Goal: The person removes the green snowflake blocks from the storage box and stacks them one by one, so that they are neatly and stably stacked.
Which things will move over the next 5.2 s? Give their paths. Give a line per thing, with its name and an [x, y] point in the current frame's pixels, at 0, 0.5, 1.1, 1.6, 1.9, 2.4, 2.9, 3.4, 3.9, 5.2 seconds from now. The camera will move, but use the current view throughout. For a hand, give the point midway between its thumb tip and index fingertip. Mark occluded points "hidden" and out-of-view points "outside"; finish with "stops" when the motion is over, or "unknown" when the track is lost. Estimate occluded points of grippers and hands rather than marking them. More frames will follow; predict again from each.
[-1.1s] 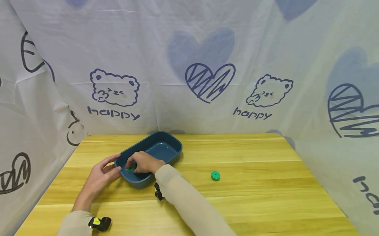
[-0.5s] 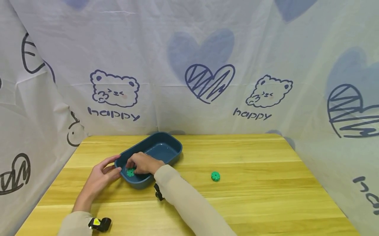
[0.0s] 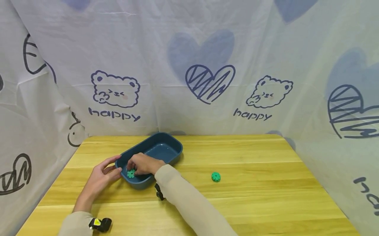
green snowflake block: [131, 174] [133, 174] [139, 167] [164, 160] [184, 162] [204, 166] [214, 173] stops
right hand: [132, 170] [134, 170] [140, 164] [163, 159] [182, 161] [202, 165] [211, 170] [213, 172] stops

